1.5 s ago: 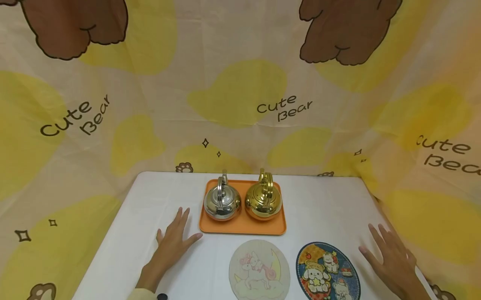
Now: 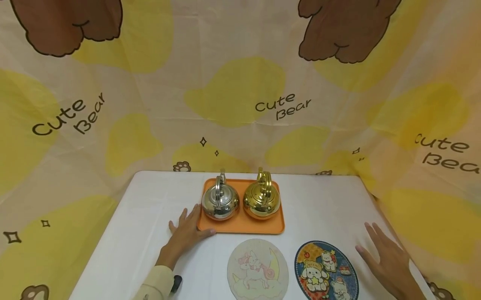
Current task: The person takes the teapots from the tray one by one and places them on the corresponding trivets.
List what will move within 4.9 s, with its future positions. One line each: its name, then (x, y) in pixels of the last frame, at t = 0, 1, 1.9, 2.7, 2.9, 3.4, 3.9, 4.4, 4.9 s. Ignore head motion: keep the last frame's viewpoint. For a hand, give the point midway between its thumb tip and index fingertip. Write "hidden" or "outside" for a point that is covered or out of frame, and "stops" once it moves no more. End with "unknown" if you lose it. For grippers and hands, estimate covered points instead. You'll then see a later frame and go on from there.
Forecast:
right hand: (360, 234) (349, 226) (339, 219) (326, 216) (323, 217) (311, 217) (301, 215) (291, 215) (282, 215)

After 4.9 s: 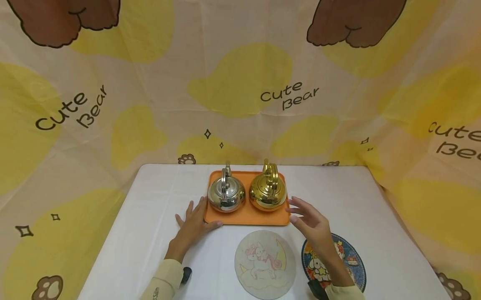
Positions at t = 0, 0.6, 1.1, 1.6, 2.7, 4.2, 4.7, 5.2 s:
right hand: (289, 208) (276, 209) (269, 211) (262, 212) (247, 213) (233, 206) (232, 201) (229, 197)

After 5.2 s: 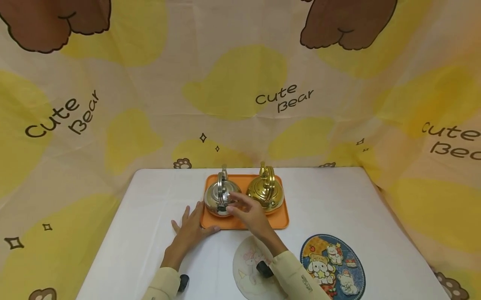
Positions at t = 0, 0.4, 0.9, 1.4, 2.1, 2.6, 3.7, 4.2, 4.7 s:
right hand: (226, 201) (224, 198) (220, 196) (217, 194) (214, 191) (215, 191) (213, 191) (211, 193) (212, 196)

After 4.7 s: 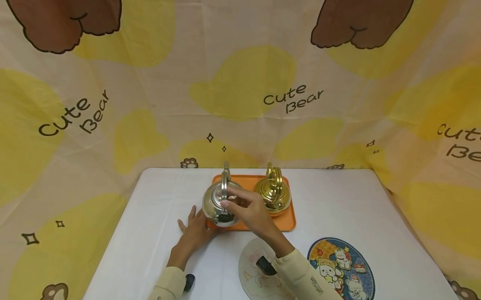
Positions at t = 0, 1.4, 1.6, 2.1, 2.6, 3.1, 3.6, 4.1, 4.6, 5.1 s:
silver teapot: (223, 203) (232, 217) (234, 219) (240, 226) (246, 232) (252, 238) (258, 241) (263, 247) (267, 255) (270, 261)
right hand: (219, 197) (231, 214) (233, 216) (240, 222) (247, 228) (255, 234) (261, 238) (265, 244) (268, 250) (271, 257)

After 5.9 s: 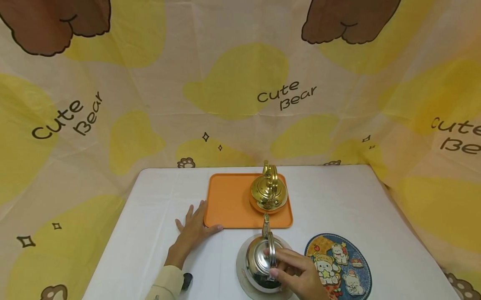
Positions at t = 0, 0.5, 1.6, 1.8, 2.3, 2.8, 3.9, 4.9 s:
right hand: (268, 260) (266, 269) (270, 268) (272, 266) (281, 247) (284, 230) (284, 210) (278, 192)

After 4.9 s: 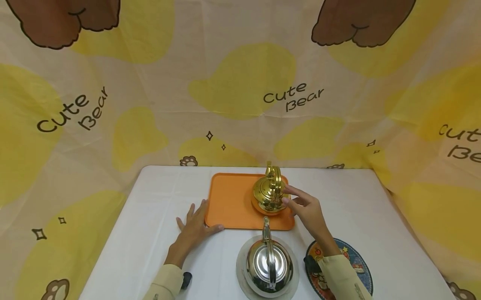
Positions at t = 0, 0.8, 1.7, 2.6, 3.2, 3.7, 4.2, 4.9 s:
gold teapot: (271, 193) (271, 193) (271, 193) (276, 195) (282, 196) (287, 199) (295, 203) (305, 210)
right hand: (281, 194) (278, 187) (272, 188) (279, 187) (286, 188) (292, 191) (301, 196) (314, 205)

